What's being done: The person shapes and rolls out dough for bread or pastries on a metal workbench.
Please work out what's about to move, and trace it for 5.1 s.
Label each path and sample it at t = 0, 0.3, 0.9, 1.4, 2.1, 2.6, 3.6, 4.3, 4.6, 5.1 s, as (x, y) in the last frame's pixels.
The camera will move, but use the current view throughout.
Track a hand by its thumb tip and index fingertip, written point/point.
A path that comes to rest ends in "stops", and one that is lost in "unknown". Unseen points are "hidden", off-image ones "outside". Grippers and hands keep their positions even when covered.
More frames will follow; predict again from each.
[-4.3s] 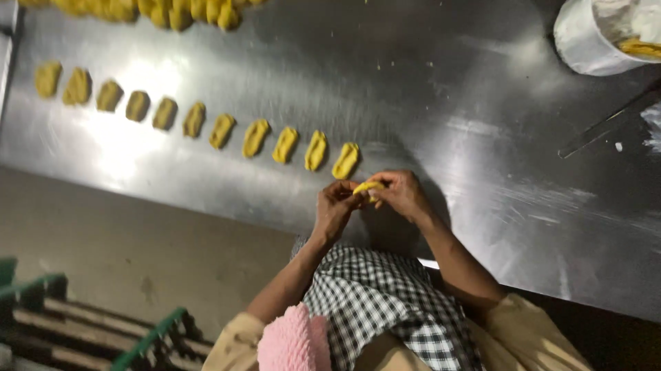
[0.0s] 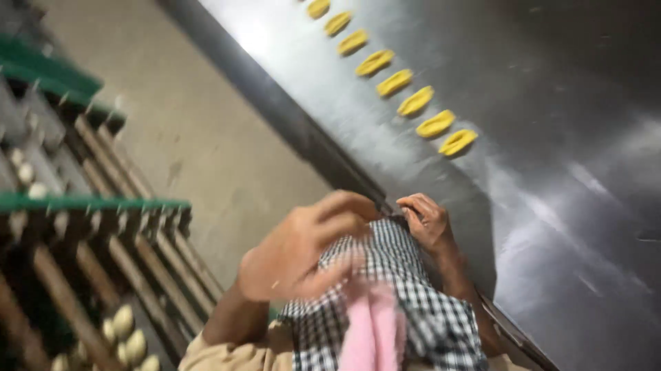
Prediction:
yellow dough piece: hidden hidden hidden outside (412, 184) (424, 167) (435, 170) (464, 187) stops
yellow dough piece: hidden hidden hidden hidden hidden hidden hidden hidden outside (460, 134)
fluffy pink towel: (372, 328) (372, 260) stops
left hand: (365, 255)/(360, 235) (358, 156)/(361, 144) outside outside (406, 187)/(408, 175) (417, 169)/(408, 164) (413, 203)/(423, 191) outside outside (414, 163)/(421, 153)
right hand: (407, 209)/(402, 203) (441, 186)/(439, 180) (451, 192)/(453, 186) (439, 173)/(441, 170) (412, 192)/(414, 179) (426, 167)/(430, 159) (447, 193)/(435, 174) (487, 220)/(484, 209) (478, 219)/(477, 210) (425, 174)/(429, 160)

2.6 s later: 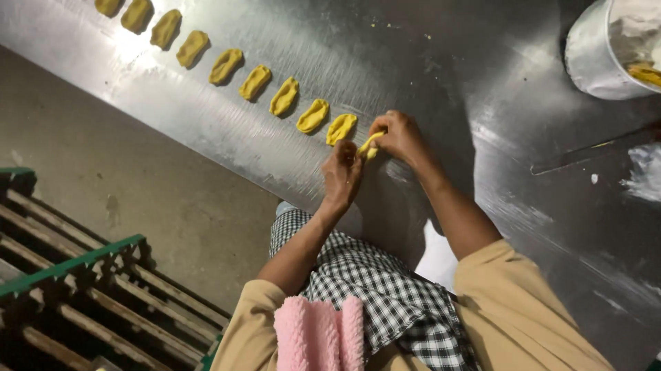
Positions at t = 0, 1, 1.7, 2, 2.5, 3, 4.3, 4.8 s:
yellow dough piece: (370, 145) (382, 145) (416, 153) stops
yellow dough piece: hidden hidden hidden outside (375, 130) (371, 187) (423, 115) (423, 115)
left hand: (363, 153)/(352, 150) (374, 186)/(379, 170) outside outside (355, 150)/(358, 136) (364, 175)/(358, 171) outside outside
right hand: (373, 143)/(373, 133) (402, 163)/(383, 151) (452, 176)/(445, 165) (443, 176)/(439, 168) (371, 156)/(371, 138) (372, 166)/(368, 160) (469, 191)/(466, 180) (452, 190)/(447, 181)

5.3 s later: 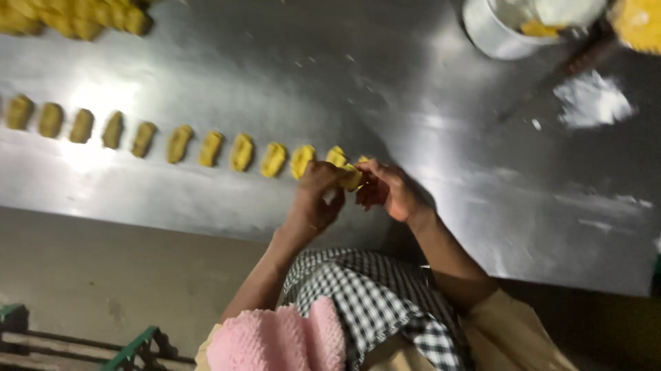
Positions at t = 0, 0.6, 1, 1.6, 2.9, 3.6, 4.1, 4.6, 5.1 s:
yellow dough piece: (351, 179) (351, 211) (346, 203) (325, 289) stops
yellow dough piece: hidden hidden hidden hidden (380, 252) (364, 223) (357, 292) stops
left hand: (339, 185)/(345, 168) (355, 220)/(364, 204) (359, 226)/(364, 206) (216, 11)/outside (376, 234)/(370, 232) (366, 235)/(370, 218) (239, 38)/(242, 25) (229, 2)/outside (381, 264)/(395, 253)
right hand: (382, 161)/(358, 166) (356, 183)/(359, 178) (360, 174)/(366, 165) (462, 220)/(458, 219) (383, 215)/(379, 211) (380, 195)/(378, 188) (512, 272)/(502, 258) (471, 263)/(471, 260) (398, 234)/(385, 226)

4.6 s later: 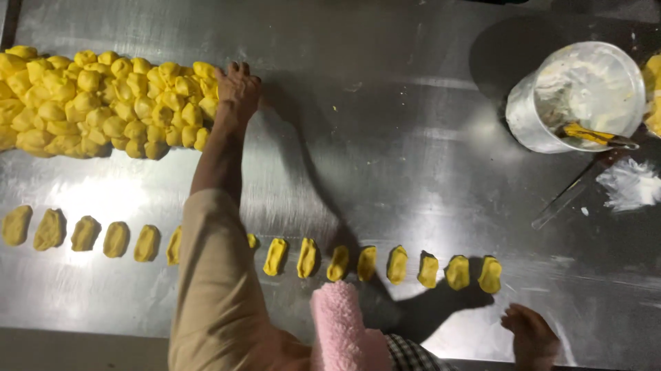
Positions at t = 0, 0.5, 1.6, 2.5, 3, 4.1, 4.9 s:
yellow dough piece: hidden (464, 359) (436, 343) outside stops
yellow dough piece: hidden hidden hidden hidden (114, 230) (453, 324) (442, 295)
left hand: (254, 94)/(258, 80) (429, 332)/(441, 321) (427, 334)/(428, 314) (155, 201)/(142, 188) (140, 211)/(123, 216) (453, 342)/(449, 341) (442, 334)/(446, 310)
right hand: (510, 311)/(509, 306) (438, 296)/(422, 287) (425, 279)/(421, 270) (526, 328)/(520, 322) (484, 313)/(483, 309) (449, 314)/(443, 306) (457, 321)/(445, 307)

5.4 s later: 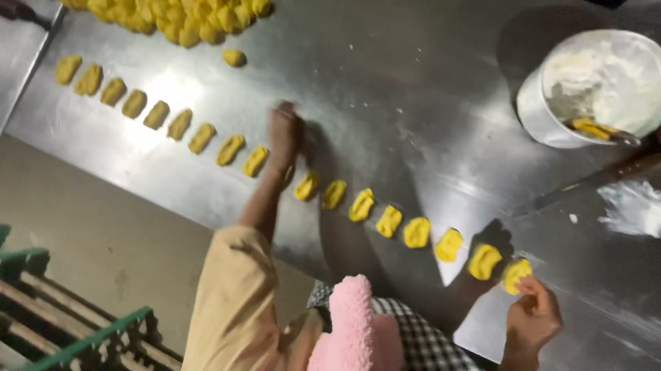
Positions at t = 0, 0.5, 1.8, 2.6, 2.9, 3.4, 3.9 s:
yellow dough piece: (233, 58) (295, 66) (608, 332) (615, 342) (615, 342) (615, 342) hidden
fluffy pink towel: (356, 328) (356, 328) (356, 328) outside outside outside outside
left hand: (291, 122)/(283, 118) (299, 74)/(292, 70) outside/(591, 363) outside outside outside outside
right hand: (539, 292)/(529, 282) (491, 312)/(497, 293) (568, 299)/(566, 289) (517, 341)/(510, 335) (462, 364)/(456, 362) outside outside

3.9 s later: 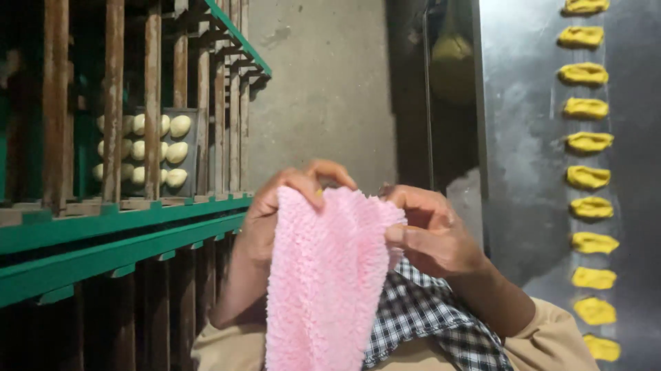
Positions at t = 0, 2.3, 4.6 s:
fluffy pink towel: (325, 276) (442, 349) (628, 250)
left hand: (324, 224)/(330, 209) (287, 323)/(292, 322) unknown
right hand: (389, 234)/(389, 231) (465, 242)/(459, 222) (565, 268)/(568, 254)

